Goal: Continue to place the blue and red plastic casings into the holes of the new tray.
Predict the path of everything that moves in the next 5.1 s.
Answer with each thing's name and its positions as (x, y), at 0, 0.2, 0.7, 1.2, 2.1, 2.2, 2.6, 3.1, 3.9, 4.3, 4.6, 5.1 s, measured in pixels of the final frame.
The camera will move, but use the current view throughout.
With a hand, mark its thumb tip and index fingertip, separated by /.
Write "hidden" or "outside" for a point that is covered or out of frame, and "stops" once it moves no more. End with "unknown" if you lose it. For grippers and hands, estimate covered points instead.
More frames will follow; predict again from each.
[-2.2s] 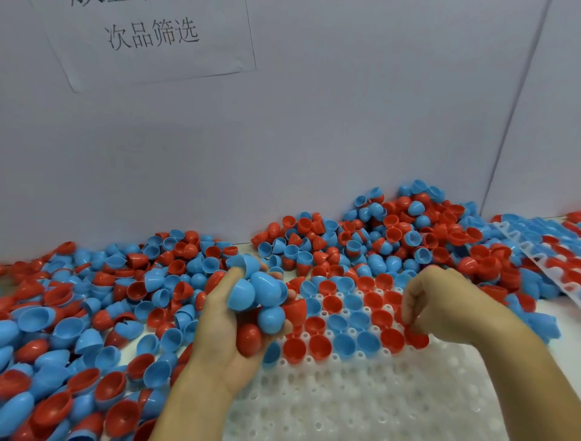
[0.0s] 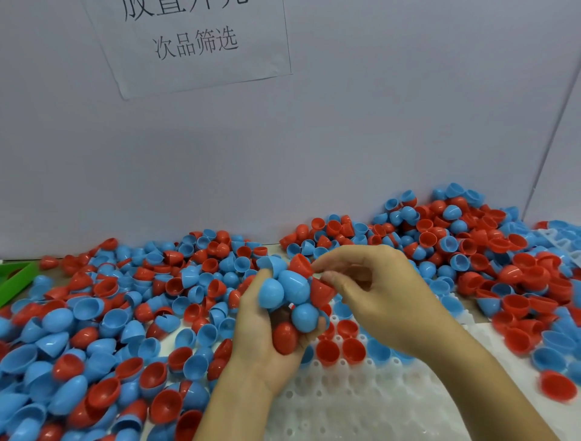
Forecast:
handful of blue and red casings: (289, 303) (296, 306) (293, 306) (292, 304) (297, 307) (303, 309) (320, 321) (314, 317) (280, 298) (224, 290) (247, 293) (228, 280)
joined pair of red casings: (310, 280) (328, 293) (477, 324) (477, 339) stops
joined pair of blue casings: (271, 279) (286, 284) (282, 282) (279, 282) (288, 280) (298, 281) (321, 275) (316, 276) (338, 258) (294, 310) (272, 278) (263, 294)
joined pair of red casings: hidden hidden hidden hidden hidden (268, 283) (288, 283) (283, 282) (255, 277) (191, 273) (218, 276) (214, 277)
left hand: (274, 260)/(306, 270) (289, 265)/(320, 278) (283, 265)/(313, 276) (281, 267)/(309, 273) (292, 257)/(325, 262) (296, 256)/(330, 260) (319, 256)/(347, 270) (310, 254)/(342, 270) (284, 248)/(298, 272) (218, 240)/(232, 262) (244, 252)/(258, 270) (255, 261)/(267, 272)
right hand: (324, 272)/(308, 269) (329, 300)/(313, 283) (476, 330)/(462, 321) (485, 338)/(456, 324) (297, 282)/(294, 267) (303, 263)/(296, 251) (329, 256)/(324, 261) (331, 266)/(314, 270) (345, 264)/(336, 253) (302, 311)/(294, 300) (281, 282)/(276, 268) (283, 293)/(259, 282)

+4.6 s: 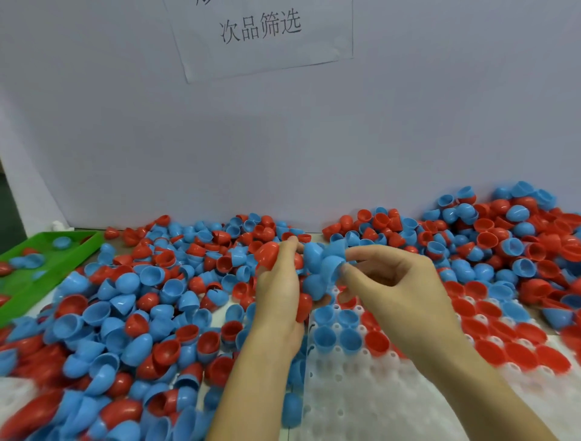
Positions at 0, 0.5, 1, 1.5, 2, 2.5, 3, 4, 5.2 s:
handful of blue and red casings: (301, 275) (283, 261) (294, 274) (289, 275) (298, 276) (363, 319) (365, 310) (315, 283) (314, 280)
joined pair of blue casings: (333, 262) (321, 277) (334, 302) (319, 354) (326, 381) stops
joined pair of red casings: (275, 256) (270, 257) (265, 258) (255, 262) (266, 263) (356, 275) (367, 267) (349, 275) (359, 384)
left hand: (300, 235)/(315, 254) (309, 245)/(323, 257) (288, 237)/(301, 248) (286, 241)/(292, 255) (297, 238)/(310, 254) (372, 272)/(395, 267) (387, 267)/(387, 258) (316, 233)/(336, 249) (312, 233)/(328, 248)
right hand: (340, 267)/(336, 252) (340, 278)/(320, 264) (331, 294)/(331, 309) (318, 349)/(318, 337) (326, 299)/(329, 300) (343, 264)/(337, 252) (366, 242)/(355, 231) (348, 262)/(332, 261) (335, 280)/(338, 263)

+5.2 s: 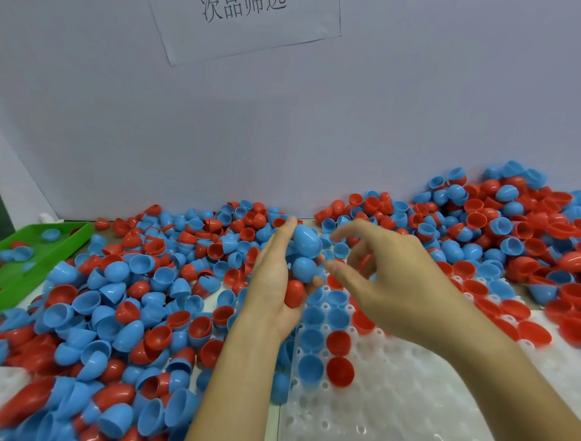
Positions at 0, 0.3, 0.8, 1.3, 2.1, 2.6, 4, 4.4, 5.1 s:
handful of blue and red casings: (303, 263) (326, 271) (324, 273) (313, 272) (329, 248) (321, 276) (307, 275) (321, 279) (329, 286)
joined pair of blue casings: hidden (339, 243) (339, 237) (357, 219) (352, 216) (333, 244) (369, 362) stops
joined pair of blue casings: hidden hidden hidden hidden hidden hidden hidden (329, 264) (351, 253)
left hand: (300, 216)/(317, 231) (334, 221)/(348, 234) (343, 231)/(350, 236) (316, 233)/(328, 235) (353, 234)/(356, 234) (321, 235)/(330, 233) (313, 241)/(310, 247) (330, 239)/(338, 244) (344, 241)/(349, 244)
right hand: (323, 261)/(325, 244) (326, 249)/(331, 234) (346, 231)/(346, 230) (376, 210)/(363, 222) (361, 218)/(360, 210) (346, 235)/(341, 251) (364, 349)/(360, 337) (331, 256)/(325, 254) (365, 242)/(371, 249)

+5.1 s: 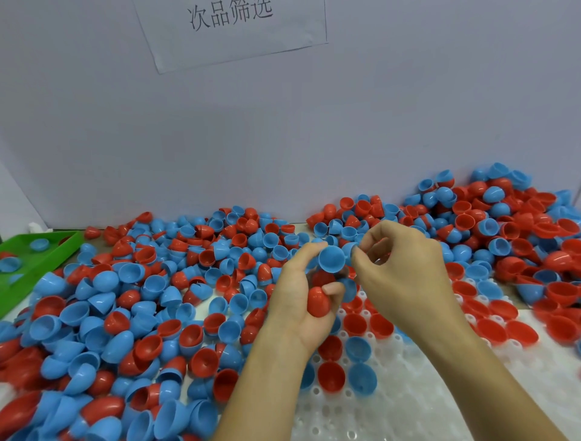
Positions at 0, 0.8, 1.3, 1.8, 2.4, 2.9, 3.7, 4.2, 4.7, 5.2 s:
handful of blue and red casings: (320, 291) (314, 278) (314, 275) (338, 285) (344, 304) (343, 310) (343, 283) (319, 310) (332, 317) (343, 335)
joined pair of blue casings: (340, 257) (381, 294) (390, 371) stops
joined pair of blue casings: hidden hidden hidden (344, 260) (374, 261) (378, 255) (427, 360) (423, 374) stops
joined pair of blue casings: hidden hidden hidden hidden hidden hidden hidden hidden (354, 299) (365, 285)
left hand: (333, 246)/(338, 249) (324, 243)/(323, 243) (323, 243)/(319, 242) (333, 239)/(365, 250) (363, 242)/(375, 255) (386, 267)/(378, 247) (346, 244)/(367, 232) (324, 298)/(329, 255) (342, 283)/(343, 248) (364, 267)/(372, 278)
right hand: (353, 246)/(359, 254) (378, 292)/(385, 292) (381, 378)/(381, 348) (358, 257)/(352, 244) (387, 256)/(367, 250) (374, 251)/(376, 247) (416, 353)/(418, 349) (416, 360)/(407, 351) (357, 300)/(347, 282) (363, 293)/(358, 276)

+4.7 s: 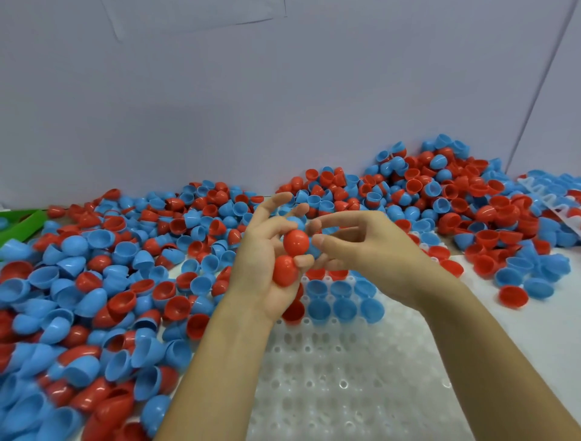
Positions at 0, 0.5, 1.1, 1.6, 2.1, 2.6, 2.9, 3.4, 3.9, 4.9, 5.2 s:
handful of blue and red casings: (290, 256) (301, 273) (309, 280) hidden hidden hidden hidden hidden hidden hidden hidden
joined pair of blue casings: (307, 235) (317, 224) (332, 232) (393, 300) stops
joined pair of red casings: hidden hidden hidden (303, 259) (315, 238) (322, 239) (336, 253) (427, 291) (420, 300) stops
handful of red and blue casings: hidden hidden hidden hidden hidden hidden hidden hidden hidden (325, 186) (286, 180)
left hand: (300, 228)/(299, 196) (318, 212)/(326, 225) (331, 211)/(347, 239) (293, 254)/(308, 225) (320, 222)/(311, 219) (327, 221)/(322, 216) (336, 223)/(338, 214) (315, 215)/(317, 216) (311, 210)/(307, 198) (330, 193)/(313, 173) (291, 185)/(282, 166)
right hand: (312, 239)/(304, 227) (317, 235)/(313, 220) (333, 231)/(334, 228) (400, 300)/(390, 297) (388, 292)/(380, 288) (355, 239)/(351, 234) (329, 255)/(319, 241) (415, 292)/(413, 286) (415, 298)/(400, 291) (404, 230)/(393, 233) (402, 227)/(391, 230)

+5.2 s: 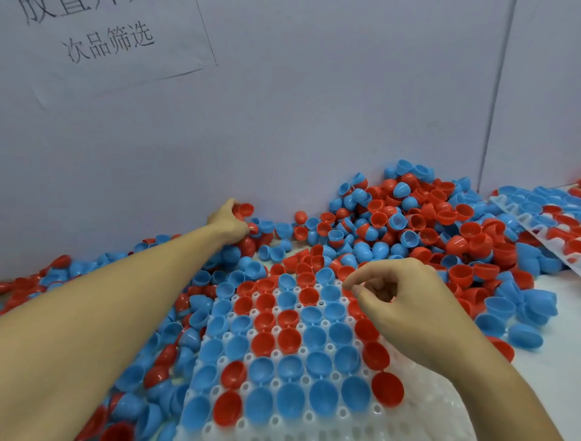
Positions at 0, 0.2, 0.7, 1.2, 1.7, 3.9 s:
handful of red and blue casings: (245, 225) (243, 238) (271, 239) (242, 220) (216, 219) (158, 318)
left hand: (251, 230)/(241, 211) (238, 234)/(235, 198) (283, 249)/(270, 223) (251, 214)/(241, 209) (220, 201)/(208, 195) (127, 297)/(122, 298)
right hand: (354, 284)/(338, 291) (352, 285)/(337, 293) (350, 288)/(335, 296) (351, 287)/(336, 293) (348, 287)/(331, 293) (197, 343)/(174, 344)

